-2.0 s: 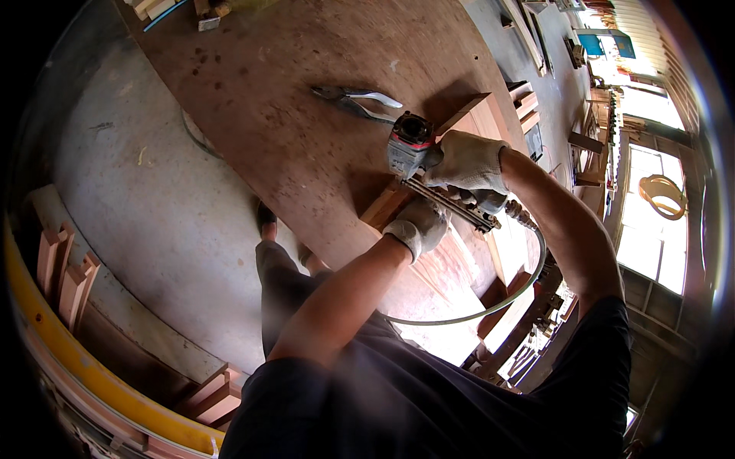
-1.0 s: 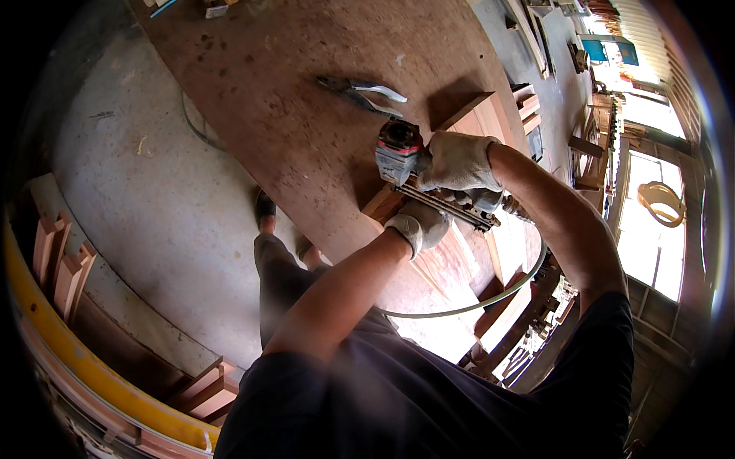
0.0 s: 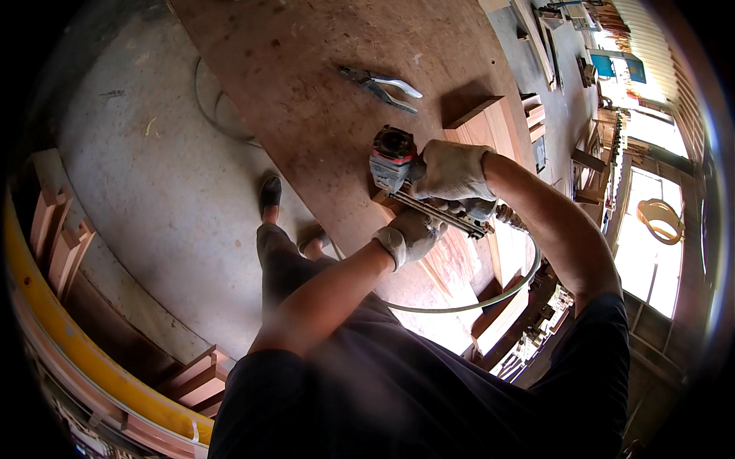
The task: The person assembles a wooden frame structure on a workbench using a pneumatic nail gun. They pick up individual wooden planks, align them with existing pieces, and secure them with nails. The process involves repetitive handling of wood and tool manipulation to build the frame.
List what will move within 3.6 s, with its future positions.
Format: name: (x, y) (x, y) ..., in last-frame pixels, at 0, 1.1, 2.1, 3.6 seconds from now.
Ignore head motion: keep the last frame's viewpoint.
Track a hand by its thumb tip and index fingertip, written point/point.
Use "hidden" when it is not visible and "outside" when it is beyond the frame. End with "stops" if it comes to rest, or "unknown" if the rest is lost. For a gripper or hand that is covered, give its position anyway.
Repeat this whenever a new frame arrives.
pneumatic nail gun: (407, 177) (502, 319) (435, 352) (470, 310)
long plank with short board nailed on: (454, 264) (436, 253) (453, 267) (387, 257)
left hand: (437, 233)/(447, 216) (374, 222)/(407, 205) (411, 227)/(435, 194) (430, 231)/(431, 205)
right hand: (418, 196)/(420, 187) (491, 318)/(488, 320) (427, 347)/(419, 350) (459, 315)/(457, 313)

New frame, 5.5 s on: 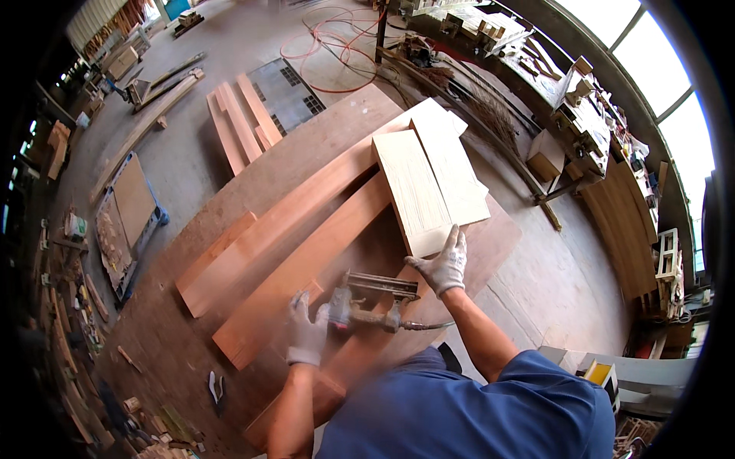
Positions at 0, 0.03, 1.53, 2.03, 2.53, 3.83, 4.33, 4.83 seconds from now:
long wooden plank: (308, 264) (308, 264) (314, 250) stops
short wide wooden board: (412, 193) (413, 193) (274, 270) (243, 326) (243, 327) (245, 318) (242, 298) (216, 288)
left hand: (324, 308)/(306, 295) (325, 306)/(307, 293) (222, 275)/(219, 270) (222, 329)/(210, 337) (217, 338)/(222, 339) (213, 334)/(205, 331) (223, 325)/(223, 333) (222, 325)/(224, 332)
right hand: (411, 260)/(460, 226) (410, 261)/(460, 228) (401, 208)/(387, 224) (296, 266)/(320, 272) (311, 271)/(326, 254) (303, 282)/(315, 260) (281, 289)/(291, 269) (284, 290)/(293, 270)

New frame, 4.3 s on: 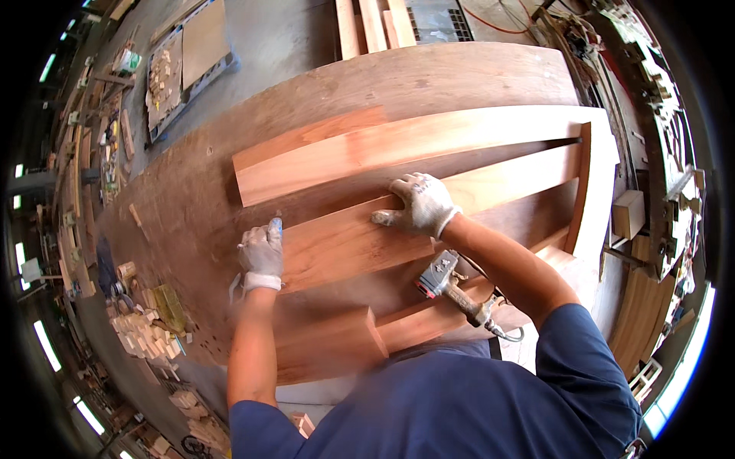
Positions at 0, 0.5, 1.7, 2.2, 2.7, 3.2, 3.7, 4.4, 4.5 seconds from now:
pneumatic nail gun: (456, 287) (456, 287) (456, 287) (456, 287) (456, 271) (483, 295) (192, 235) (214, 247) (213, 249)
short wide wooden board: (354, 241) (352, 245) (348, 240) (348, 226) (341, 226) (354, 232) stops
left hand: (276, 224)/(270, 231) (276, 227)/(273, 234) (280, 218)/(276, 223) (278, 235)/(274, 231) (273, 237)/(266, 233) (321, 211)/(305, 208) (334, 213)/(315, 210) (340, 211)/(324, 200) (342, 210)/(327, 200)
right hand: (378, 219)/(397, 197) (381, 223)/(402, 202) (382, 214)/(405, 195) (460, 263)/(474, 242) (461, 295)/(466, 253) (513, 297)/(515, 286) (241, 229)/(244, 220) (234, 236)/(243, 218) (233, 239)/(242, 220)

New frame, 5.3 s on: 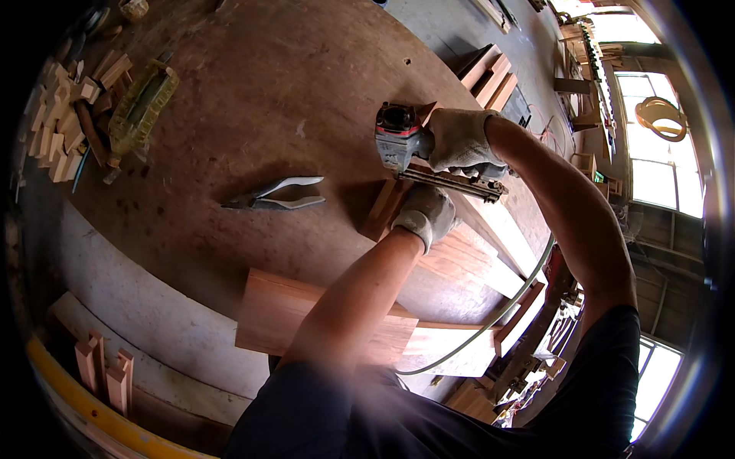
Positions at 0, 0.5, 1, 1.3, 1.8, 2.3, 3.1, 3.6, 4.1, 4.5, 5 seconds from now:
pneumatic nail gun: (415, 151) (411, 155) (414, 152) (404, 162) (401, 166) (399, 164) (391, 183) (394, 184) (416, 163) (419, 171) (401, 189)
left hand: (455, 225)/(434, 206) (457, 225)/(434, 208) (459, 224)/(438, 203) (460, 219)/(445, 194) (456, 215)/(449, 198) (456, 210)/(453, 192) (436, 258)/(449, 235) (433, 255)/(448, 236) (425, 247)/(408, 215) (403, 225)/(385, 215) (399, 240)/(362, 223)
right hand: (438, 161)/(436, 160) (436, 168)/(429, 155) (435, 170)/(443, 161) (433, 176)/(437, 168) (431, 179)/(435, 171) (429, 179)/(434, 169) (421, 197)/(420, 187) (424, 197)/(427, 188) (437, 186)/(442, 176) (434, 189)/(436, 176) (420, 208)/(420, 192)

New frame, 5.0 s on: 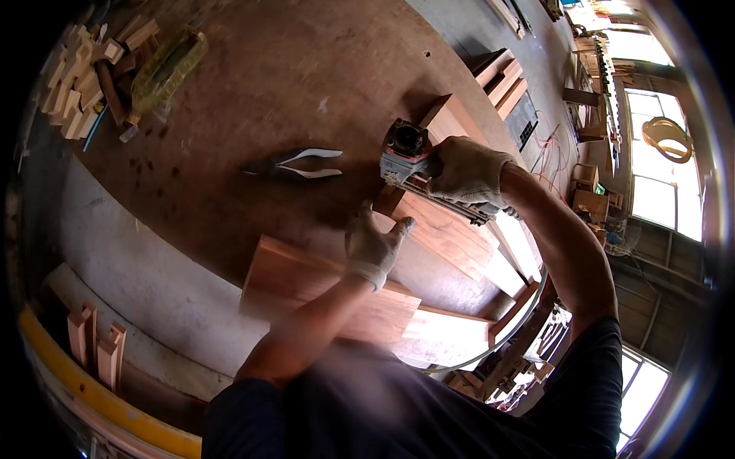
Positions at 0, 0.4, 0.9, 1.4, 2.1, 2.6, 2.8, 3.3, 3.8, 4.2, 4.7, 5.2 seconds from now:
pneumatic nail gun: (418, 165) (410, 175) (422, 172) (512, 285) (512, 298) (486, 275) (481, 273) (481, 272) (485, 275) (475, 273) (479, 292) (465, 293)
short wide wooden board: (441, 228) (440, 230) (440, 232) (441, 219) (446, 226) (450, 230) (452, 231) (452, 230) (451, 229) (451, 229) (445, 225) (418, 213)
left hand: (407, 221)/(372, 202) (407, 219)/(382, 205) (410, 218)/(380, 206) (395, 200)/(378, 172) (461, 217)/(459, 194) (473, 221)/(460, 209) (473, 222)/(461, 209) (471, 219)/(460, 207) (470, 216)/(459, 205) (470, 216)/(459, 204) (471, 218)/(461, 204) (382, 150)/(367, 145)
right hand: (433, 186)/(433, 174) (430, 193)/(429, 182) (437, 193)/(442, 183) (505, 301)/(504, 295) (507, 316)/(507, 294) (470, 288)/(486, 270) (467, 286)/(483, 267) (464, 285)/(480, 267) (469, 286)/(485, 270) (462, 288)/(476, 270) (462, 303)/(480, 287) (448, 305)/(468, 289)

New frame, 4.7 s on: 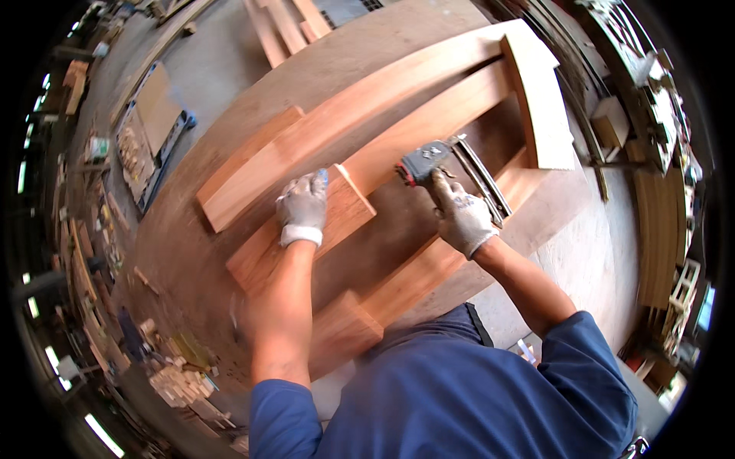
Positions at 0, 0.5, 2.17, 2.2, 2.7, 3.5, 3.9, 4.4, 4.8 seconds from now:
pneumatic nail gun: (446, 173) (449, 183) (422, 173) (419, 172) (392, 161) (387, 162) (386, 162) (385, 163) (392, 167)
left hand: (321, 174)/(311, 175) (242, 256)/(246, 255) (331, 165)/(324, 161) stops
right hand: (442, 210)/(439, 170) (450, 215)/(447, 174) (432, 195)/(432, 194) (429, 195)/(428, 193) (401, 184)/(404, 181) (398, 184)/(399, 181) (398, 184)/(397, 180) (398, 185)/(397, 181) (403, 189)/(402, 186)

